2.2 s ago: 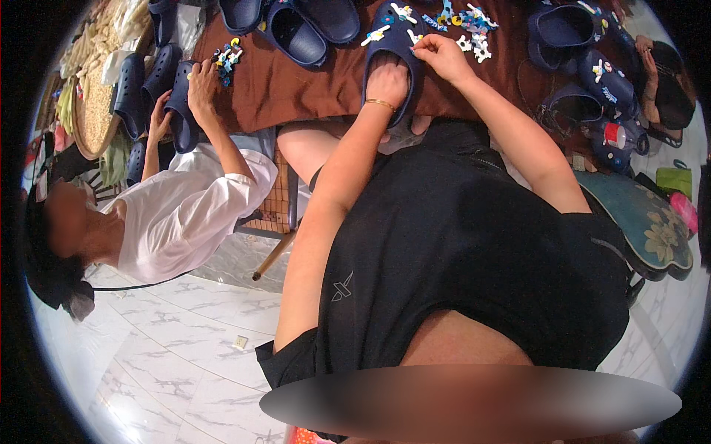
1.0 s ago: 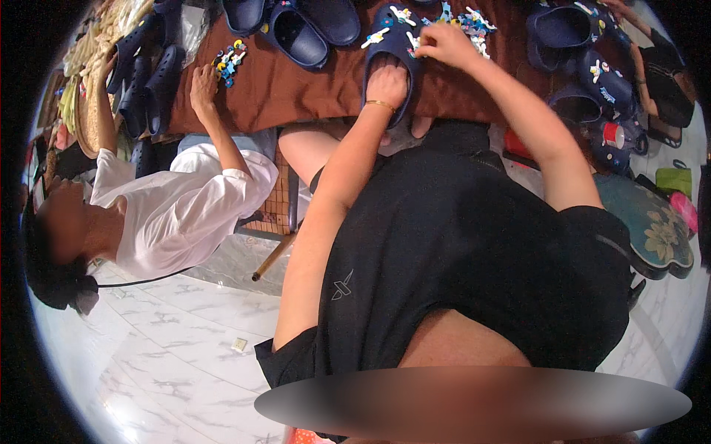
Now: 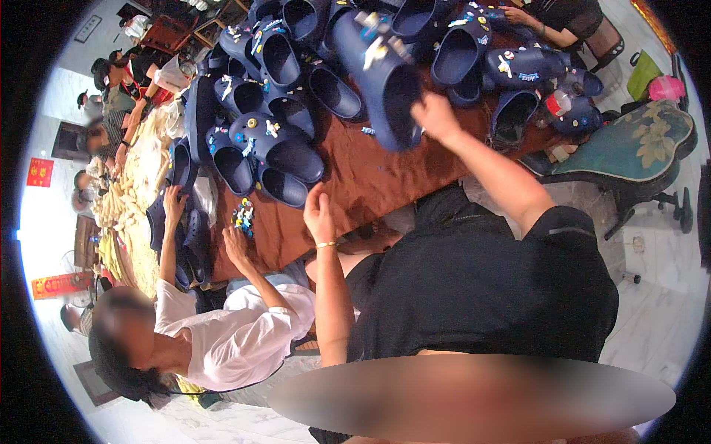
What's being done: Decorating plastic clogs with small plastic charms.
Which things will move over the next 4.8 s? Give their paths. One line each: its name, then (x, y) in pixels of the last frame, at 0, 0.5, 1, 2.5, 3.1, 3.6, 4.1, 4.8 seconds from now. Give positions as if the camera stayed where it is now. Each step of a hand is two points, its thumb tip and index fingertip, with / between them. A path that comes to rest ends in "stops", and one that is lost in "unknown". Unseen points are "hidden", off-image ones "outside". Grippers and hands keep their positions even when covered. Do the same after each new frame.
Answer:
navy clog with charms: (378, 78) (449, 30) (432, 22) (411, 59) stops
navy plastic clog: (334, 91) (334, 91) (334, 91) (333, 94) (374, 116) (390, 141) (370, 170) (363, 169)
green and yellow charm: hidden hidden hidden hidden hidden (375, 109) (365, 133) (364, 139)
white and yellow figure charm: hidden hidden hidden hidden (348, 112) (354, 127) (342, 145) (341, 146)
blue lettering charm: hidden hidden hidden hidden hidden (370, 139) (352, 165) (346, 167)
left hand: (324, 195)/(321, 186) (413, 327)/(450, 284) (398, 406)/(438, 381) (395, 394)/(439, 372) (387, 421)/(447, 386) (408, 402)/(454, 390) (398, 419)/(439, 384) (409, 182)/(406, 178)
right hand: (415, 104)/(422, 108) (461, 38)/(473, 37) (431, 32)/(451, 27) (364, 97)/(366, 94) (419, 117)/(421, 113) (450, 144)/(448, 138) (416, 191)/(420, 186) (357, 149)/(380, 129)

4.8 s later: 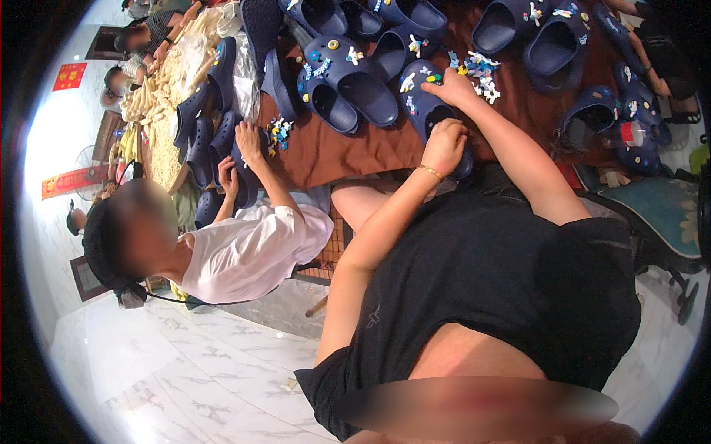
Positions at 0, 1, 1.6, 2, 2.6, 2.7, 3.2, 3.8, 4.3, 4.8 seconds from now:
navy plastic clog: (431, 111) (425, 111) (423, 112) (421, 113) (420, 113) (421, 114) (420, 114) (418, 113) stops
green and yellow charm: (433, 79) (433, 79) (433, 79) (433, 79) (433, 79) (433, 79) (454, 94) hidden hidden hidden
left hand: (469, 141)/(467, 136) (441, 136)/(441, 131) stops
right hand: (424, 89)/(452, 78) (432, 95)/(447, 85) (444, 96)/(442, 95) (451, 90)/(447, 93) (438, 95)/(447, 102) (441, 95)/(447, 101) (455, 84)/(452, 89) (434, 77)/(447, 78) (447, 69)/(452, 76) (422, 73)/(447, 66)

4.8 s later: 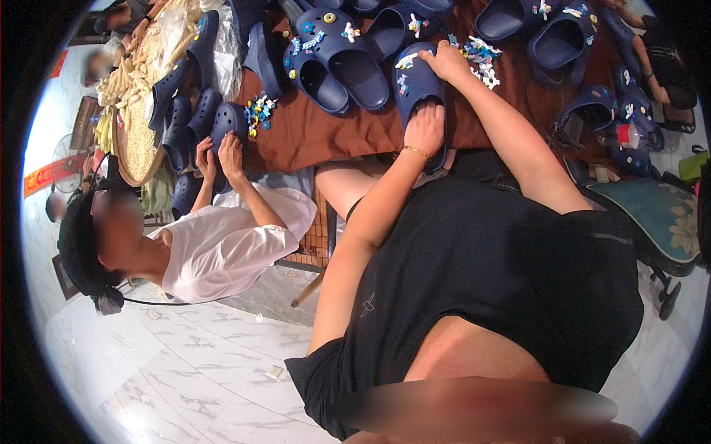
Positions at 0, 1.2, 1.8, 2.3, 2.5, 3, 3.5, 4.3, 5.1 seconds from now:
navy plastic clog: (421, 95) (411, 103) (425, 106) (425, 119) (426, 115) (428, 108) (433, 108) (432, 107) (427, 101)
left hand: (438, 121)/(437, 115) (422, 130)/(418, 104) (429, 129)/(436, 113) (439, 129)/(439, 122) (444, 131)/(444, 120) (445, 121)/(443, 118) (446, 124)/(449, 111) (445, 124)/(445, 112) (437, 125)/(435, 121)
right hand: (420, 55)/(446, 49) (441, 69)/(434, 49) (463, 51)/(463, 42) (413, 70)/(418, 63) (416, 65)/(426, 65) (411, 78)/(414, 76) (412, 84)/(417, 83) (413, 86)/(422, 79) (448, 37)/(454, 52)

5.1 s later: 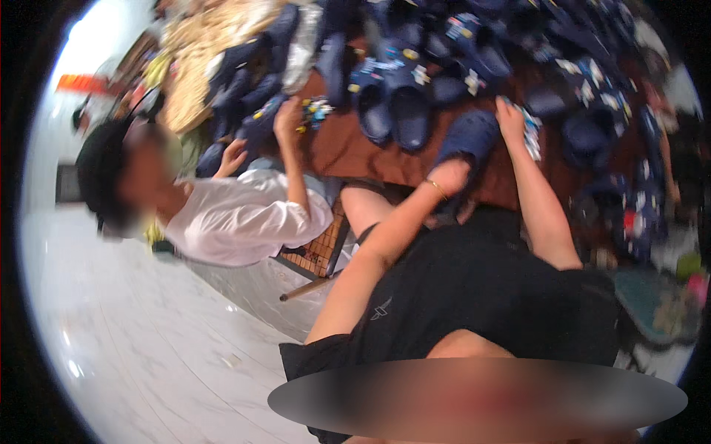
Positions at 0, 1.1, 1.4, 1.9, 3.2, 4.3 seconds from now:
round yellow charm: hidden (516, 117) (495, 127) hidden (497, 128) (497, 128)
right hand: (499, 100)/(500, 116) (518, 121)/(518, 118) (497, 130)/(495, 126) (494, 122)/(492, 118) (534, 118)/(537, 114) (494, 150)/(494, 151)

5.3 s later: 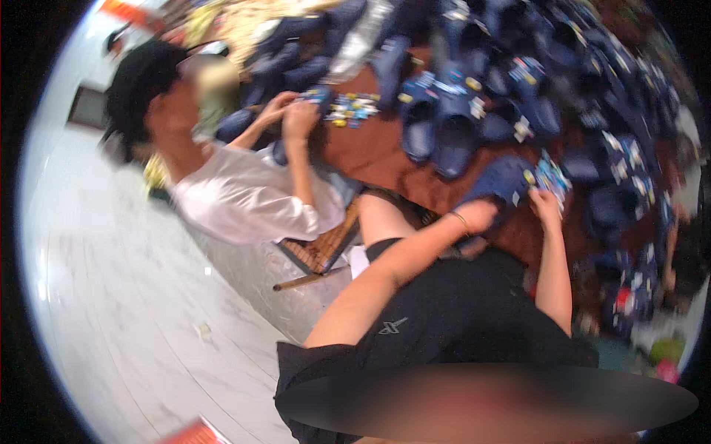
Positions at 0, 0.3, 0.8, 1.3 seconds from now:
right hand: (531, 191)/(533, 200) (543, 185)/(547, 181) stops

